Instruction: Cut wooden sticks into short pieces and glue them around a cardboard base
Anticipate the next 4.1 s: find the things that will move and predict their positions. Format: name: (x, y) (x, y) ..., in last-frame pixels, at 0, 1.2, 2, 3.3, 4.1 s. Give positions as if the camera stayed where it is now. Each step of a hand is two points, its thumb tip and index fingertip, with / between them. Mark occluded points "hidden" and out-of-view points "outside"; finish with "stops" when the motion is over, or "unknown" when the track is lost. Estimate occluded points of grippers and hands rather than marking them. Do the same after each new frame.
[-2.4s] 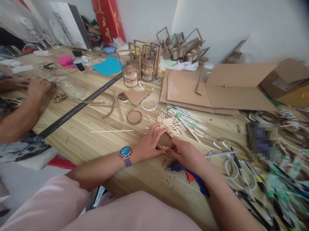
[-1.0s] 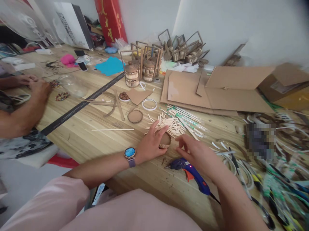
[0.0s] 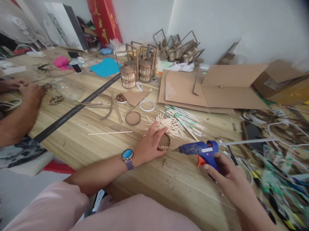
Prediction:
blue hot glue gun: (205, 151) (206, 163) (207, 163) (189, 166) (189, 165)
left hand: (164, 151)/(167, 128) (163, 150)/(167, 127) (176, 209)/(177, 210) (161, 150)/(164, 125) (162, 150)/(165, 125)
right hand: (202, 164)/(205, 162) (195, 162)/(192, 160) (195, 161)/(191, 159) (180, 165)/(177, 159) (179, 165)/(176, 158)

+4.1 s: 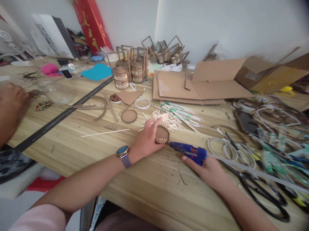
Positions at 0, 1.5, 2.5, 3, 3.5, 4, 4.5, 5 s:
blue hot glue gun: (192, 153) (194, 159) stops
short wooden stick: hidden hidden (176, 133) (172, 141) (167, 142) (167, 141) (167, 141) hidden
right hand: (182, 156)/(178, 152) (194, 147)/(203, 158) (182, 137)/(176, 136) (175, 142)/(173, 143) (169, 143)/(170, 146) (168, 141)/(170, 145) (168, 141)/(170, 145) (176, 139)/(175, 137)

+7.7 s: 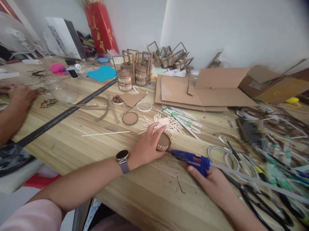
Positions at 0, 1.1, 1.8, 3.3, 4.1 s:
blue hot glue gun: (196, 162) (197, 162) (191, 169) (190, 172) (190, 172)
short wooden stick: hidden hidden hidden (180, 137) (170, 152)
right hand: (187, 165)/(182, 163) (187, 163)/(184, 161) (192, 166)/(202, 180) (181, 143)/(174, 135) (178, 151)/(174, 153)

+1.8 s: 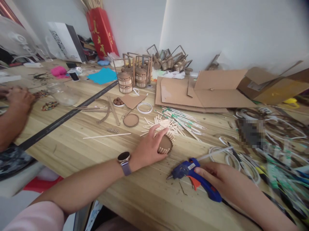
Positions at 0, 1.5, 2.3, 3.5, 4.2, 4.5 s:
short wooden stick: hidden (180, 139) (171, 154) hidden hidden hidden
right hand: (193, 167)/(203, 181) (182, 144)/(174, 137) (179, 152)/(175, 155) (175, 149)/(171, 151) (181, 150)/(182, 153) (199, 179)/(203, 179)

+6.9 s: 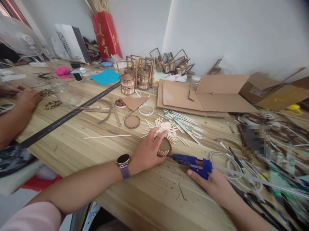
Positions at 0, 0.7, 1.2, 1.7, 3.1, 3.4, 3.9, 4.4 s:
blue hot glue gun: (196, 165) (196, 165) (196, 164) (201, 166) (194, 180) stops
short wooden stick: hidden hidden hidden hidden (179, 153) (170, 155) stops
right hand: (185, 169)/(180, 161) (185, 168)/(180, 160) (186, 169)/(181, 162) (193, 169)/(195, 182) (181, 151)/(181, 154) (172, 156)/(172, 158) stops

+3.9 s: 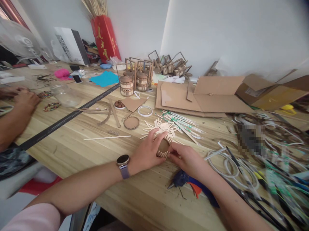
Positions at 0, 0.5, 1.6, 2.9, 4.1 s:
blue hot glue gun: (192, 180) (192, 180) (192, 180) (206, 163) (202, 166)
right hand: (170, 154)/(171, 158) (170, 154)/(171, 158) (184, 144)/(182, 148) (207, 175)/(203, 169) (192, 172)/(190, 171)

